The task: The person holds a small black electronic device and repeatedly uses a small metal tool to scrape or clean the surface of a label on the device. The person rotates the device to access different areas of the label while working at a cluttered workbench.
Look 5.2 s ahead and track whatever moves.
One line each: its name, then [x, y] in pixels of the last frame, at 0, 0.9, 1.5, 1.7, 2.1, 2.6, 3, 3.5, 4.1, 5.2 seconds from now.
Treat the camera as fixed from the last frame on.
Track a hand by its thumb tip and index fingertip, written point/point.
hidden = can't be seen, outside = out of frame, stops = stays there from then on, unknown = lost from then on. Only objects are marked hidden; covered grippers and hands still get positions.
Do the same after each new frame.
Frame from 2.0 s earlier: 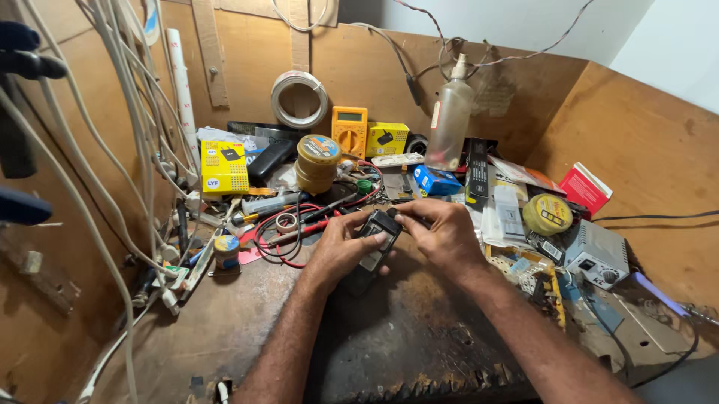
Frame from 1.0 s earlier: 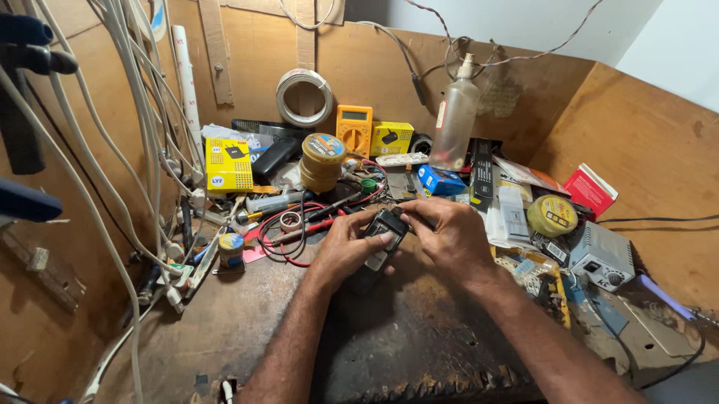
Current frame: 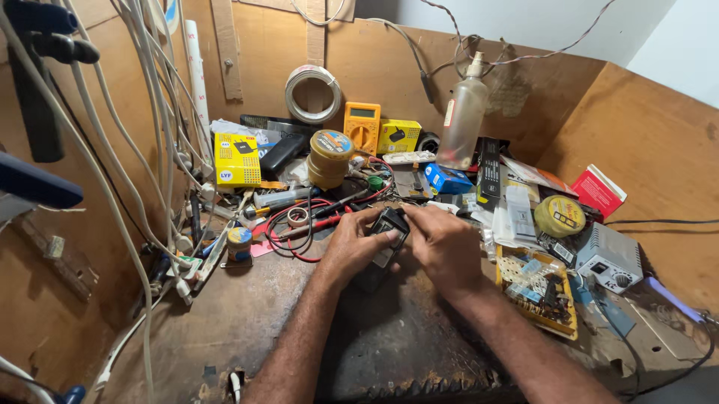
small black phone with white label: [381, 248] [384, 253] [382, 234] [387, 230] [358, 214] [372, 224] [373, 226] [373, 228] [371, 223] [367, 223]
small metal scraping blade: hidden [423, 221] [426, 235] [435, 231] [421, 237] [410, 236] [399, 224] [393, 221] [405, 238] [393, 229]
left hand: [398, 235]/[402, 211] [407, 249]/[409, 233] [368, 206]/[364, 196] [369, 216]/[358, 195] [373, 216]/[365, 208] [375, 225]/[367, 200] [378, 226]/[372, 207] [378, 225]/[372, 207] [375, 224]/[372, 206] [373, 223]/[370, 209]
right hand: [411, 221]/[407, 205] [403, 227]/[402, 229] [408, 245]/[413, 254] [412, 234]/[416, 248] [399, 232]/[403, 249] [407, 234]/[406, 229] [398, 225]/[402, 214] [397, 227]/[399, 220] [395, 225]/[394, 222] [395, 233]/[398, 227]

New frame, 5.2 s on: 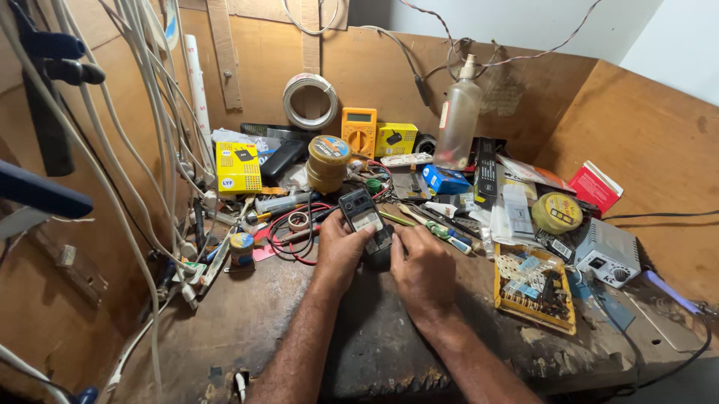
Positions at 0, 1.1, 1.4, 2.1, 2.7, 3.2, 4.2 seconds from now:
small metal scraping blade: [392, 231] [405, 243] [402, 230] [396, 224] [394, 220] [404, 243] [398, 229]
left hand: [373, 226]/[370, 212] [372, 225]/[371, 212] [376, 232]/[353, 188] [379, 232]/[363, 190] [381, 231]/[364, 191] [377, 231]/[361, 191] [350, 201]/[351, 199]

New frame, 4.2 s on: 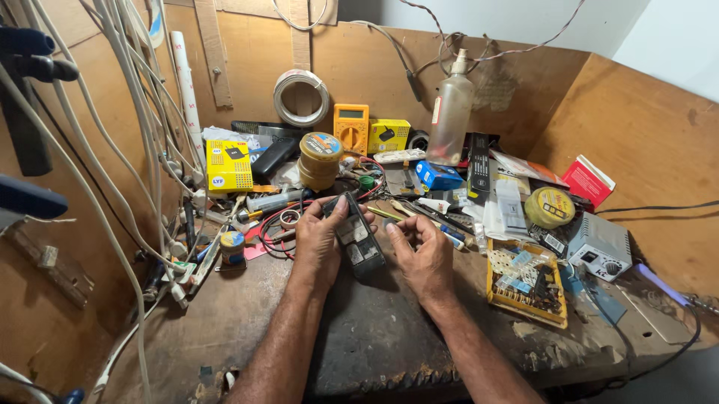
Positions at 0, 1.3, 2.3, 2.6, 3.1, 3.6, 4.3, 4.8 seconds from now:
small black phone with white label: [354, 233] [357, 219] [350, 214] [351, 214] [354, 214] [360, 217] stops
small metal scraping blade: [392, 227] [396, 233] [386, 229] [386, 230] [395, 230] [402, 237] [396, 238] [396, 237]
left hand: [342, 199]/[344, 197] [368, 226]/[359, 209] [358, 223]/[349, 200] [360, 225]/[349, 199] [362, 223]/[355, 200] [369, 226]/[363, 204] stops
right hand: [389, 227]/[398, 232] [380, 234]/[385, 230] [388, 232]/[392, 222] [386, 230]/[388, 219] [393, 229]/[394, 224] [393, 229]/[398, 221] [393, 232]/[391, 231] [394, 230]/[392, 229]

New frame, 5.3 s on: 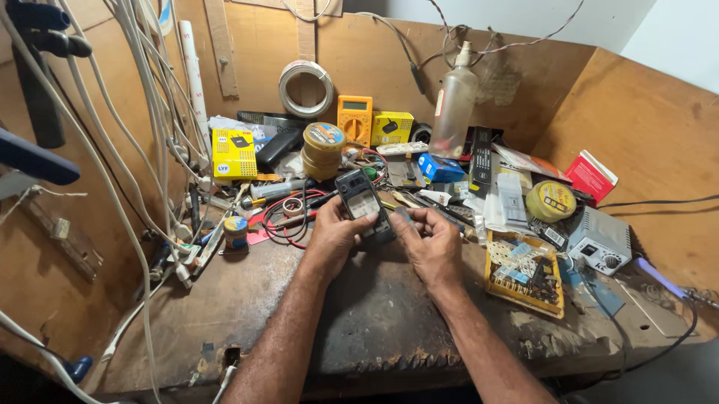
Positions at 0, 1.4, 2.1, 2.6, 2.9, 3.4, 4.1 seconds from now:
small black phone with white label: [364, 208] [364, 225] [383, 209] [366, 208] [391, 230] [398, 205] [366, 223]
small metal scraping blade: [406, 219] [406, 222] [436, 215] [433, 216] [441, 222] [446, 222] hidden
left hand: [375, 216]/[370, 198] [352, 192]/[354, 184] [385, 213]/[378, 196] [380, 221]/[365, 186] [390, 246]/[393, 239] [381, 203]/[377, 195] [365, 221]/[358, 192]
right hand: [395, 216]/[398, 214] [387, 228]/[390, 224] [409, 212]/[412, 218] [412, 205]/[415, 214] [414, 210]/[418, 210] [420, 209]/[420, 215] [428, 203]/[403, 215]

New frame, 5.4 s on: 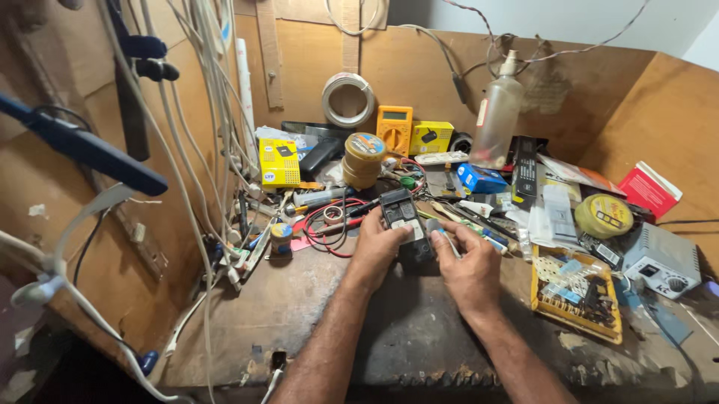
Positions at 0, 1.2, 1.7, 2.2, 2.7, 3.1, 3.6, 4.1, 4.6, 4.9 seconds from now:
small black phone with white label: [407, 229] [409, 230] [409, 229] [406, 229] [406, 226] [410, 235] [412, 237] [412, 239] stops
small metal scraping blade: [444, 237] [444, 241] [436, 235] [428, 227] [431, 226] [435, 223] [438, 223] [427, 219] [427, 223] [430, 225]
left hand: [410, 227]/[408, 207] [414, 229]/[407, 208] [412, 226]/[408, 207] [411, 226]/[410, 210] [411, 223]/[409, 206] [409, 223]/[400, 191] [410, 224]/[402, 195] [410, 227]/[402, 199] stops
right hand: [435, 234]/[440, 224] [434, 232]/[439, 218] [434, 233]/[432, 223] [432, 235]/[433, 219] [433, 227]/[432, 218] [435, 225]/[437, 212] [430, 221]/[433, 207] [426, 222]/[428, 211] [432, 223]/[429, 219] [434, 224]/[431, 218]

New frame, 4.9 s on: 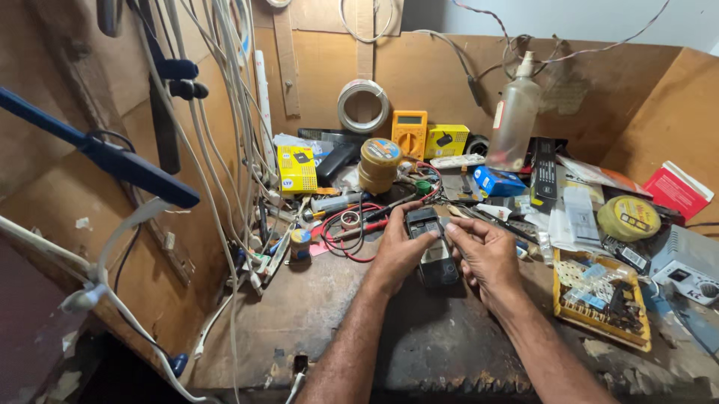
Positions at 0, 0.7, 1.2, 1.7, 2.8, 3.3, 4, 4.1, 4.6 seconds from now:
small black phone with white label: [431, 247] [433, 263] [429, 219] [416, 225] [414, 227] [416, 228] [425, 232] stops
small metal scraping blade: [447, 229] [475, 231] [476, 235] [464, 234] hidden [446, 236] [452, 223] [453, 224] [441, 216]
left hand: [434, 234]/[421, 205] [454, 250]/[454, 226] [419, 212]/[415, 200] [414, 223]/[405, 204] [415, 222]/[403, 199] [414, 223]/[409, 201] [425, 230]/[411, 195] stops
right hand: [451, 229]/[448, 222] [455, 231]/[453, 236] [447, 232]/[453, 236] [456, 230]/[459, 218] [448, 242]/[448, 224] [450, 244]/[449, 232] [445, 223]/[448, 207] stops

